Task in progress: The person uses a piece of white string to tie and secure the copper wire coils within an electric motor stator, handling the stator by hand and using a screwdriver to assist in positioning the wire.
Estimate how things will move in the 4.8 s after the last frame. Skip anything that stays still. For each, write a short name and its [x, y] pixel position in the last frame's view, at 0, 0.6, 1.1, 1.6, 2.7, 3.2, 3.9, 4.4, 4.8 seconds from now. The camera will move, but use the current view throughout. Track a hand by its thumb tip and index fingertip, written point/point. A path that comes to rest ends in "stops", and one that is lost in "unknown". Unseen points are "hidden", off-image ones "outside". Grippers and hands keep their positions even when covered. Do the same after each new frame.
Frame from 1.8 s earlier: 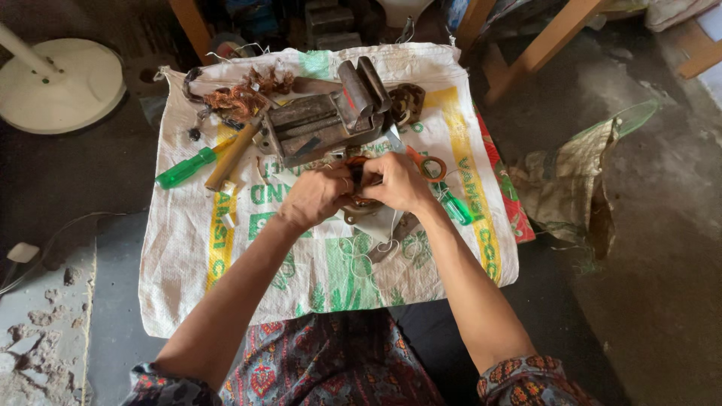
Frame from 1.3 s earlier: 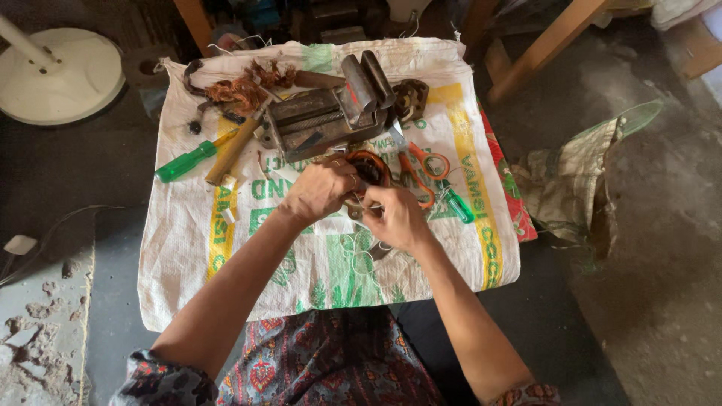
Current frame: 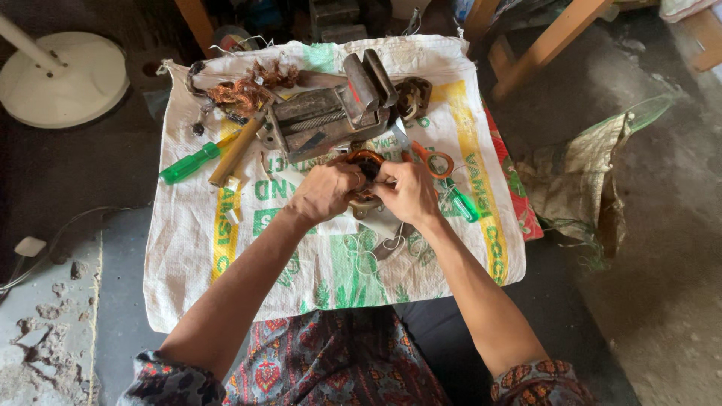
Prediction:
white string: [379, 244] [398, 230] [403, 204] [402, 222] [396, 222] [399, 223] [392, 195] [391, 188] [388, 181]
left hand: [353, 189]/[360, 187] [363, 195]/[361, 184] [363, 193]/[361, 188] [366, 201]/[360, 191] [363, 194]/[362, 188] [369, 191]/[362, 185] [368, 185]/[360, 182] [378, 182]/[372, 179] [366, 177]/[365, 179]
right hand: [376, 186]/[380, 181] [374, 182]/[376, 180] [393, 140]/[394, 145] [380, 176]/[379, 176] [377, 184]/[382, 175] [381, 173]/[379, 166] [369, 142]/[375, 139] [362, 125]/[363, 124] [377, 111]/[378, 116]

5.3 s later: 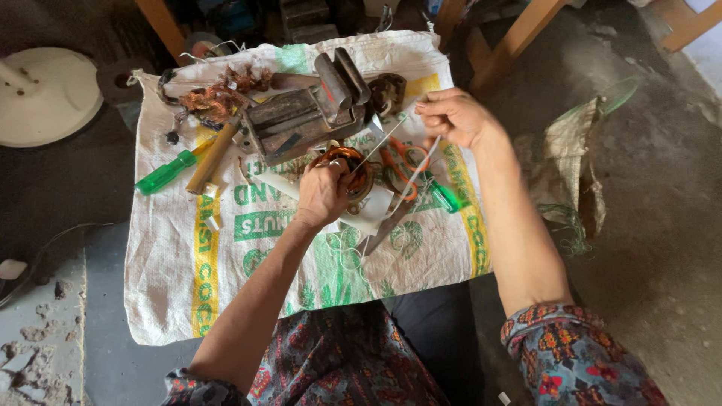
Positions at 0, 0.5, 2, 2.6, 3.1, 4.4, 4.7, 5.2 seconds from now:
white string: [423, 164] [372, 174] [407, 181] [410, 181] [412, 176] [372, 162] stops
right hand: [423, 106]/[420, 110] [395, 193]/[405, 171] [367, 217]/[396, 179] [370, 188]/[397, 163] [380, 181]/[387, 160] [380, 163]/[380, 147] [392, 167]/[387, 142] [370, 184]/[375, 168]

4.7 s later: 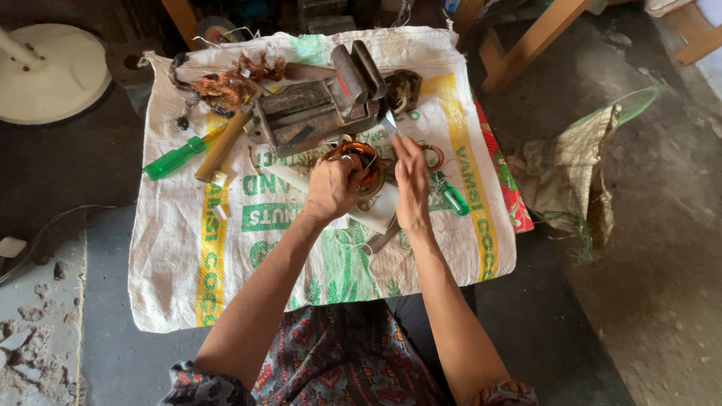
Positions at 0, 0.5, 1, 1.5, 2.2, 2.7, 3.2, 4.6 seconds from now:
right hand: [401, 164]/[396, 138] [376, 179]/[382, 163] [370, 179]/[380, 160] [374, 182]/[384, 155] [385, 175]/[372, 170] [389, 175]/[375, 170] [382, 176]/[377, 177] [380, 156]/[374, 154]

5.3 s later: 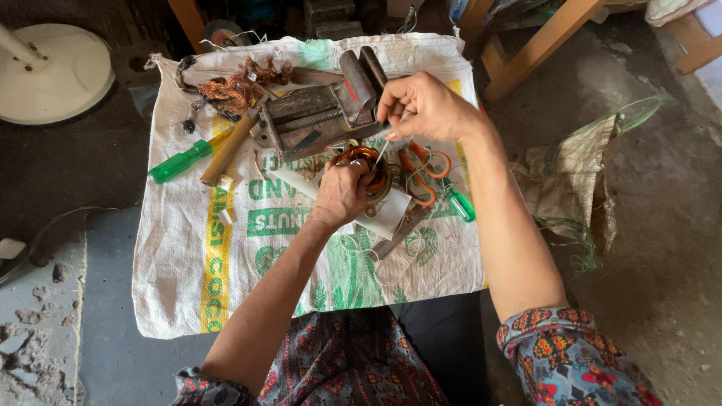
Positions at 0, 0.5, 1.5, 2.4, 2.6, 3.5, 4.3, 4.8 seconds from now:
white string: [382, 151] [386, 121] [374, 218] [383, 217] [400, 198] [412, 190] [390, 190] [393, 194]
right hand: [387, 138]/[380, 121] [392, 71]/[406, 72] [384, 231]/[385, 226] [395, 212]/[395, 214] [422, 169]/[422, 171] [444, 196]/[452, 182] [407, 189]/[412, 188] [420, 198]/[425, 189]

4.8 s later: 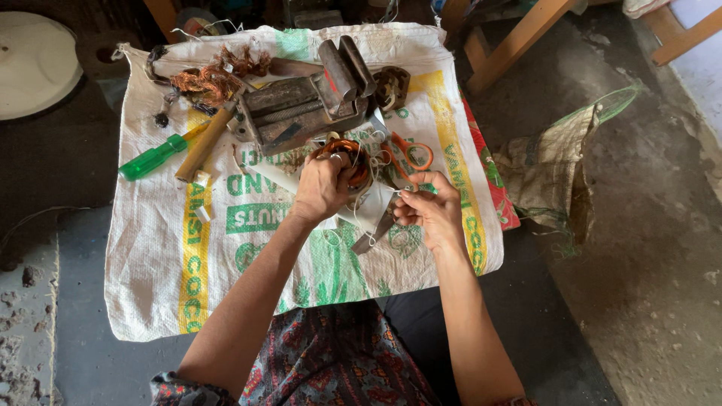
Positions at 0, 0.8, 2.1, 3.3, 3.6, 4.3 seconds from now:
white string: [378, 189] [377, 191] [379, 206] [367, 193] stops
right hand: [406, 193]/[411, 184] [398, 202]/[402, 195] [389, 211]/[395, 203] [364, 200]/[366, 200] [362, 202]/[363, 195] [365, 200]/[366, 194]

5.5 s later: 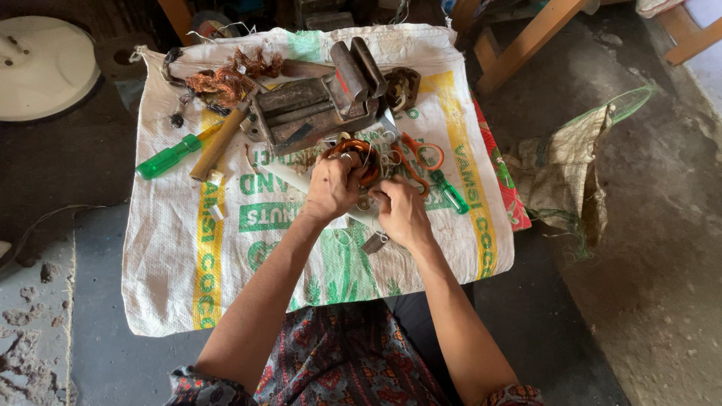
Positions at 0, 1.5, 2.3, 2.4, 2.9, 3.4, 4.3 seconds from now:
right hand: [386, 199]/[377, 193] [374, 202]/[381, 194] [377, 198]/[376, 194] [379, 199]/[377, 192] [376, 201]/[372, 193] [380, 203]/[374, 194] [367, 192]/[373, 188]

